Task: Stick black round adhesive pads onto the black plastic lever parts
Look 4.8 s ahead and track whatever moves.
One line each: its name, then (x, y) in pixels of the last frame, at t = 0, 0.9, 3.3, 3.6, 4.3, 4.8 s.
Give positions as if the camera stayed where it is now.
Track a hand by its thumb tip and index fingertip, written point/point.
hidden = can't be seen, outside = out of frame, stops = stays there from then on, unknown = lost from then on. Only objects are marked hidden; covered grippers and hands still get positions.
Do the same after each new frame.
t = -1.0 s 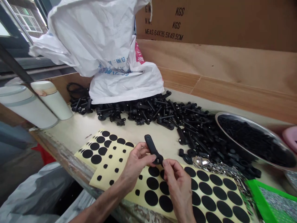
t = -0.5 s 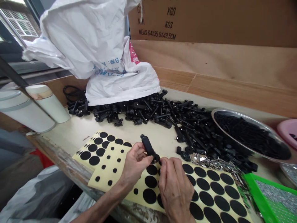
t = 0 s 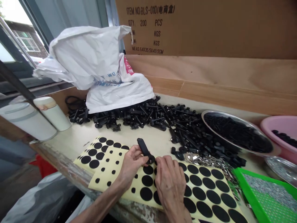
black plastic lever: (145, 151) (42, 199) hidden hidden hidden hidden
black plastic lever: hidden hidden (136, 145) (149, 153) (141, 150) (142, 149)
black round adhesive pad: (148, 169) (148, 169) hidden (161, 141) (150, 157) (149, 158)
left hand: (150, 157)/(147, 151) (53, 183)/(55, 177) (137, 136)/(135, 141) (149, 151)/(150, 150) (142, 145)/(142, 149) (144, 145)/(143, 149)
right hand: (162, 162)/(158, 160) (154, 170)/(154, 169) unknown

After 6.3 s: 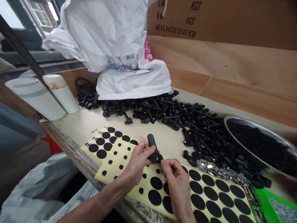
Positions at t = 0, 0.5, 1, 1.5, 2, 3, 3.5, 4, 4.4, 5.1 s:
black plastic lever: (154, 149) (152, 148) (151, 149) (152, 156) hidden hidden hidden hidden hidden hidden
black plastic lever: (128, 117) (128, 117) (128, 117) (128, 117) (128, 117) (128, 117) (128, 117) (131, 122) (167, 153) (158, 151)
black round adhesive pad: (158, 158) (157, 159) (156, 158) (157, 168) hidden hidden hidden hidden hidden hidden
black round adhesive pad: (156, 183) (156, 183) (156, 183) (156, 183) (156, 183) (158, 191) (163, 166) (175, 157) (178, 147) (180, 154)
left hand: (156, 145)/(154, 149) (158, 151)/(155, 147) (156, 150)/(153, 147) (157, 161)/(157, 155) unknown
right hand: (163, 160)/(164, 168) (163, 159)/(163, 168) (170, 159)/(166, 153) (165, 161)/(158, 162) (167, 183)/(166, 184) (167, 191)/(167, 199) (171, 169)/(171, 176) (181, 166)/(181, 169) (174, 165)/(180, 157) (185, 161)/(183, 166)

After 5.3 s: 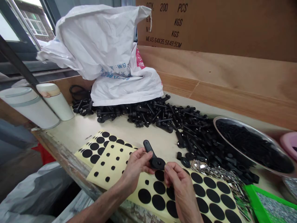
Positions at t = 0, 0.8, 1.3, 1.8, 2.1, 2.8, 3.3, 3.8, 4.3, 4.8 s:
black plastic lever: (151, 154) (151, 155) (152, 155) (152, 156) (154, 158) (127, 172) hidden hidden hidden hidden
black round adhesive pad: (159, 164) (158, 165) (156, 166) (157, 166) (158, 168) (131, 183) hidden hidden hidden hidden
left hand: (153, 151)/(155, 155) (154, 151)/(155, 156) (154, 153)/(156, 157) (157, 162)/(155, 158) (158, 162)/(157, 156) (128, 172)/(130, 167) (138, 178)/(143, 171) (159, 178)/(161, 165) (157, 176)/(157, 167) (158, 162)/(157, 166)
right hand: (166, 164)/(166, 174) (163, 164)/(164, 175) (162, 165)/(164, 175) (166, 169)/(161, 172) (173, 167)/(168, 159) (145, 184)/(145, 173) (167, 171)/(165, 167) (167, 167)/(166, 166) (168, 170)/(169, 177) (168, 165)/(166, 160)

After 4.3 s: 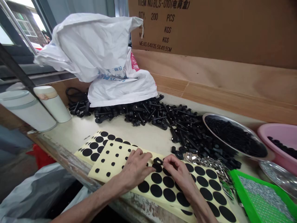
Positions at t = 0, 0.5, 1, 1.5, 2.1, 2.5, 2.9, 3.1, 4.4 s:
black plastic lever: hidden hidden hidden hidden (151, 140) (161, 150) (151, 149) stops
black plastic lever: hidden hidden hidden (145, 127) (161, 139) stops
black round adhesive pad: (158, 163) (157, 155) (158, 157) (159, 153) (176, 136) (179, 136) (172, 139) (159, 156) (155, 158)
left hand: (154, 167)/(154, 160) (154, 154)/(153, 158) (144, 131)/(145, 126) (145, 121)/(142, 118) (151, 146)/(154, 130) (158, 162)/(161, 142) (152, 149)/(154, 151) stops
right hand: (164, 162)/(164, 167) (163, 156)/(162, 153) (166, 161)/(166, 164) (164, 157)/(163, 161) (168, 154)/(174, 144) (164, 158)/(177, 142) (166, 161)/(171, 150) (165, 158)/(164, 166) (160, 157)/(160, 164)

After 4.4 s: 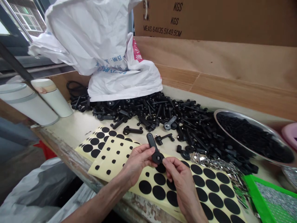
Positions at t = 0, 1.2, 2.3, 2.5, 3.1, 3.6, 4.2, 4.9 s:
left hand: (156, 148)/(157, 152) (156, 147)/(158, 153) (159, 153)/(159, 155) (159, 153)/(160, 157) (157, 150)/(159, 151) (160, 154)/(160, 150) stops
right hand: (164, 158)/(164, 165) (163, 158)/(164, 166) (170, 162)/(165, 160) (174, 160)/(170, 150) (167, 166)/(164, 150) (167, 160)/(165, 161) (165, 156)/(165, 159) (167, 154)/(162, 157)

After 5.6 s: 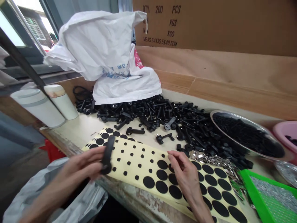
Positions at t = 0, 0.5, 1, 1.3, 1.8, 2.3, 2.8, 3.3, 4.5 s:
black plastic lever: (135, 131) (135, 131) (135, 131) (135, 131) (135, 131) (135, 131) (157, 147) stops
black round adhesive pad: (162, 165) (162, 165) (161, 165) (163, 165) (166, 158) (186, 151) (167, 155) (162, 157) (161, 157)
right hand: (168, 155)/(166, 154) (165, 164)/(166, 167) (165, 164)/(166, 171) (169, 162)/(170, 168) (172, 158)/(172, 162) (189, 155)/(189, 156) (177, 156)/(175, 166) (170, 157)/(168, 166) (168, 157)/(167, 164)

